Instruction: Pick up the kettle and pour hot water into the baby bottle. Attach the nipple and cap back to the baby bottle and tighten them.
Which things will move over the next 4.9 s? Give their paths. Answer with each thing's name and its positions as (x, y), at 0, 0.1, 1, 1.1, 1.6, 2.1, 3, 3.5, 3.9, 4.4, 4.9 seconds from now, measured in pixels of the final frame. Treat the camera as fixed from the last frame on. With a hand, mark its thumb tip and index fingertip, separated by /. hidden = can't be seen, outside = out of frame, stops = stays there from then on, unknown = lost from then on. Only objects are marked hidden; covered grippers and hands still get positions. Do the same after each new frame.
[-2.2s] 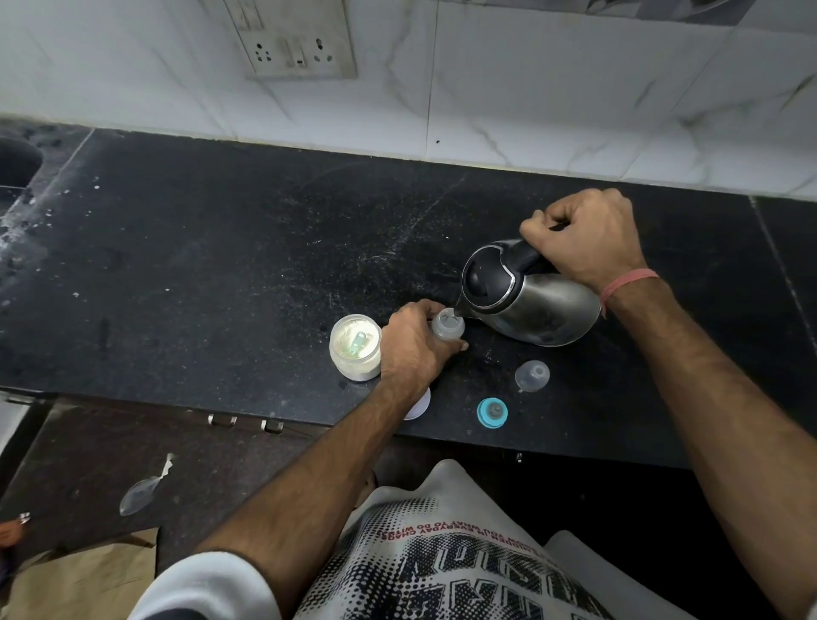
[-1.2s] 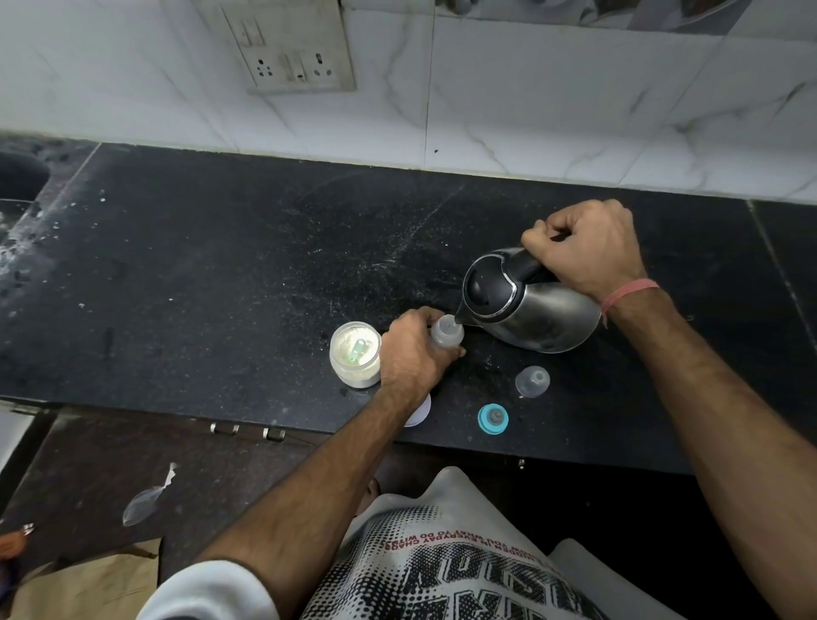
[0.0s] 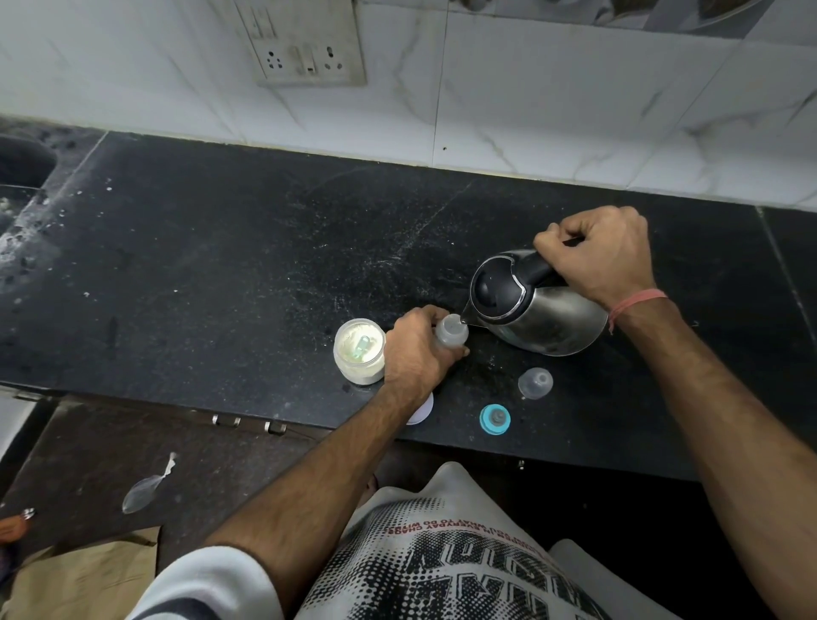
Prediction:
steel electric kettle: (539, 303) (539, 303) (536, 305) (538, 305) (543, 295) (504, 255) (470, 252) stops
clear baby bottle: (448, 336) (448, 336) (449, 336) (449, 337) (448, 337) (449, 336) (455, 340) (452, 357) (452, 359) (453, 359) (449, 365)
nipple with blue ring: (495, 418) (495, 418) (495, 418) (495, 418) (495, 418) (495, 418) (495, 418) (495, 418) (489, 422) (474, 341) (459, 351)
left hand: (469, 347)/(448, 324) (469, 348)/(448, 324) (470, 349)/(449, 322) (470, 350)/(448, 322) (469, 347)/(444, 319) (468, 350)/(445, 327) (473, 353)/(447, 333) (470, 375)/(446, 347) (468, 376)/(447, 344) (471, 374)/(435, 330) (467, 370)/(434, 323)
right hand: (552, 225)/(562, 262) (551, 225)/(561, 262) (548, 226)/(560, 263) (547, 226)/(561, 263) (612, 231)/(623, 269) (575, 210)/(579, 242) (585, 231)/(577, 246) (479, 398)/(502, 399) (489, 437)/(489, 416) (478, 353)/(479, 332) (462, 358)/(457, 339)

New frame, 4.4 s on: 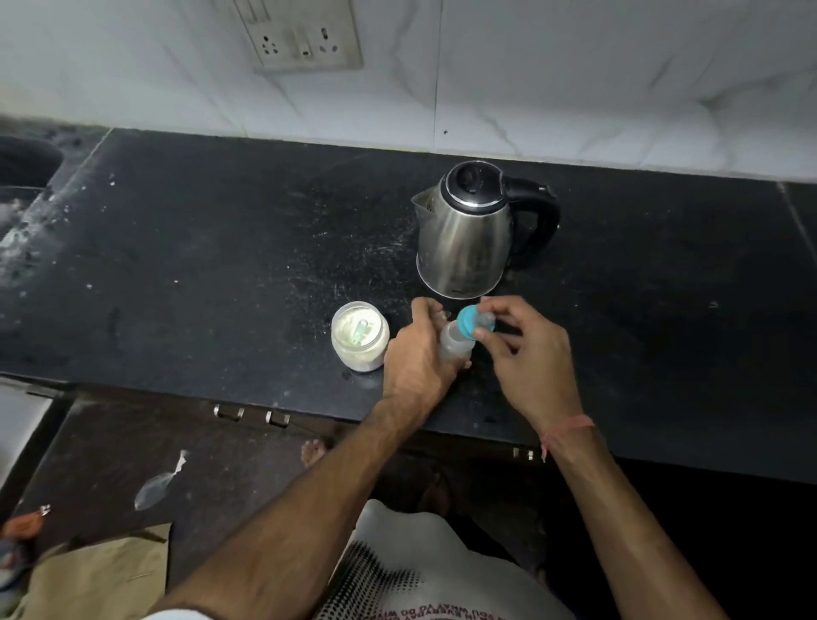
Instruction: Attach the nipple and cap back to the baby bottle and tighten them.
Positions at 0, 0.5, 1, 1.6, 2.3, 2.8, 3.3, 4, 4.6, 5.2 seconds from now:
nipple with blue ring: (475, 321) (460, 333) stops
left hand: (473, 357)/(436, 312) (469, 353)/(434, 305) (455, 349)/(442, 314) (454, 352)/(448, 318) (457, 354)/(446, 315) (463, 359)/(445, 315) (460, 356)/(445, 320) (465, 359)/(445, 317) (466, 362)/(445, 316) (458, 355)/(446, 316)
right hand: (479, 333)/(480, 310) (464, 339)/(458, 320) (447, 356)/(459, 316) (440, 347)/(462, 320) (438, 332)/(472, 317) (448, 359)/(469, 315) (454, 353)/(447, 317) (445, 354)/(451, 316) (444, 357)/(470, 311) (438, 342)/(462, 309)

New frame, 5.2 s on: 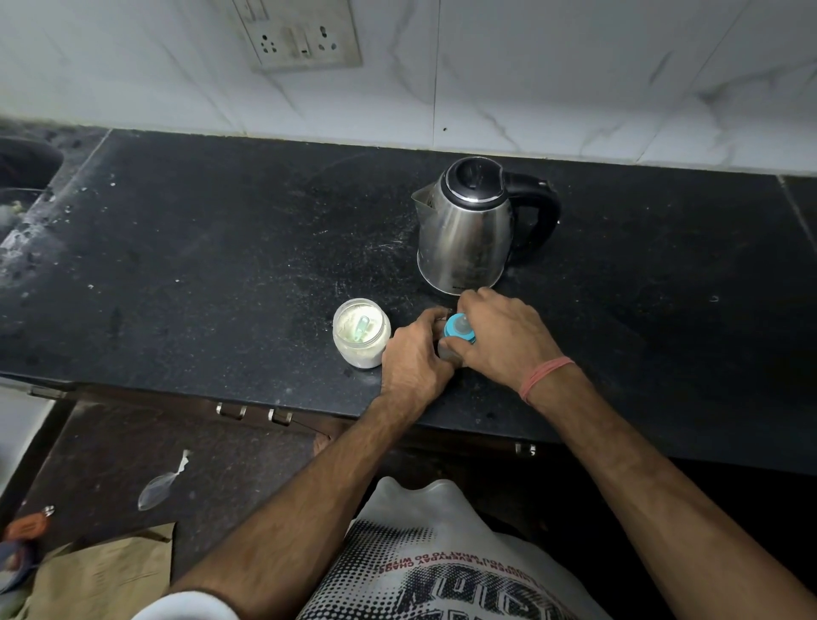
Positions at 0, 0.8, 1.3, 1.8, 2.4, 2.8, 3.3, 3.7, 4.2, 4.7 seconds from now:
clear bottle cap: (552, 359) (552, 359) (552, 359) (552, 359) (552, 359) (552, 359) (547, 360) (544, 361) (488, 315) (457, 329)
left hand: (460, 351)/(447, 312) (452, 351)/(447, 313) (462, 354)/(435, 304) (462, 362)/(437, 302) (458, 349)/(437, 299) (461, 348)/(438, 300) (481, 350)/(448, 318) (479, 359)/(444, 321) (479, 359)/(443, 322) (461, 351)/(442, 319)
right hand: (440, 338)/(463, 305) (436, 341)/(461, 305) (440, 342)/(468, 316) (437, 332)/(479, 337) (436, 321)/(476, 335) (446, 310)/(477, 345) (504, 313)/(509, 353) (520, 365)/(540, 338) (485, 303)/(503, 294) (446, 347)/(447, 314)

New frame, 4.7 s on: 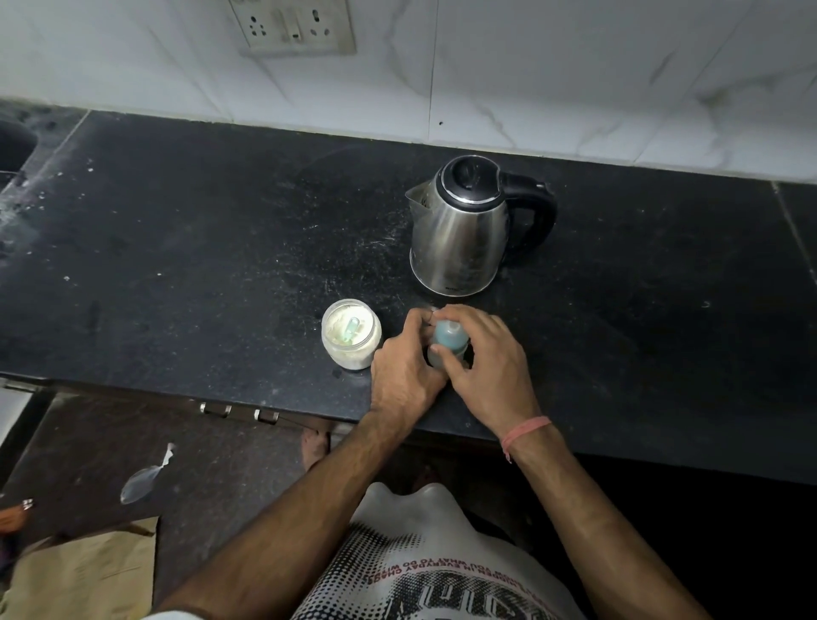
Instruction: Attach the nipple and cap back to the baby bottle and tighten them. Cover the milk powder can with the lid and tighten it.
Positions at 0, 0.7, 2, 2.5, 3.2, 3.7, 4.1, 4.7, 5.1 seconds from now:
clear baby bottle: (442, 354) (441, 354) hidden (475, 352) stops
nipple with blue ring: (449, 336) (449, 338) hidden (485, 341) stops
clear bottle cap: (449, 334) (449, 335) hidden (487, 336) stops
round lavender-white lid: hidden hidden (403, 387) (396, 384) (344, 309) (342, 322) stops
left hand: (452, 354)/(434, 322) (448, 356)/(433, 324) (408, 360)/(389, 327) (383, 355)/(329, 309) (375, 351)/(335, 309) (368, 345)/(336, 310) (372, 348)/(337, 309) stops
right hand: (438, 351)/(439, 317) (434, 348)/(443, 313) (426, 338)/(427, 320) (381, 401)/(387, 352) (331, 336)/(358, 310) (319, 351)/(342, 293) (332, 345)/(365, 301) (333, 349)/(332, 294) (336, 336)/(351, 309)

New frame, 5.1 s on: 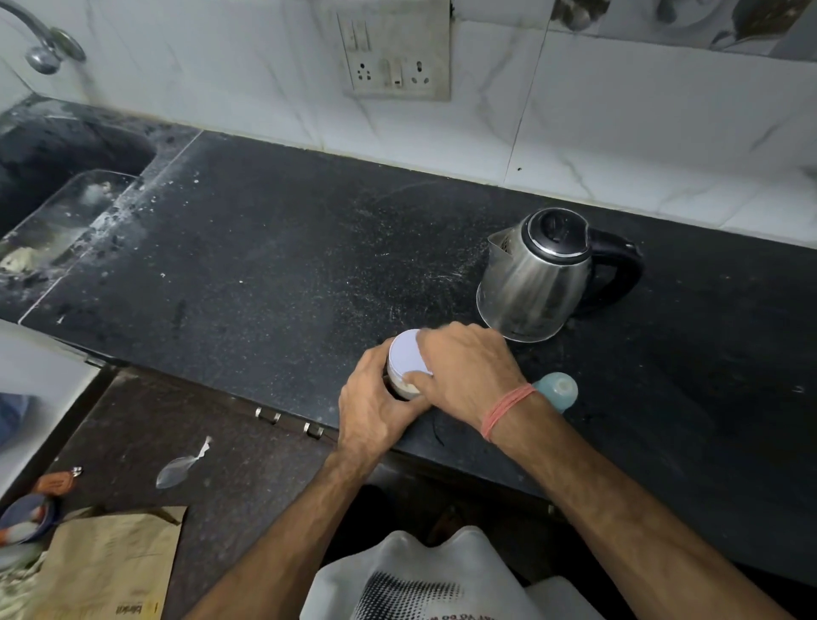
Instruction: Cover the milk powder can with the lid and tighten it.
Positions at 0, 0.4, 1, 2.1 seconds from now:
left hand: (438, 386)/(406, 339) (443, 390)/(404, 344) (433, 386)/(403, 341) (441, 385)/(388, 326)
right hand: (407, 369)/(423, 343) (414, 378)/(391, 326) (390, 373)/(408, 338) (417, 381)/(435, 325)

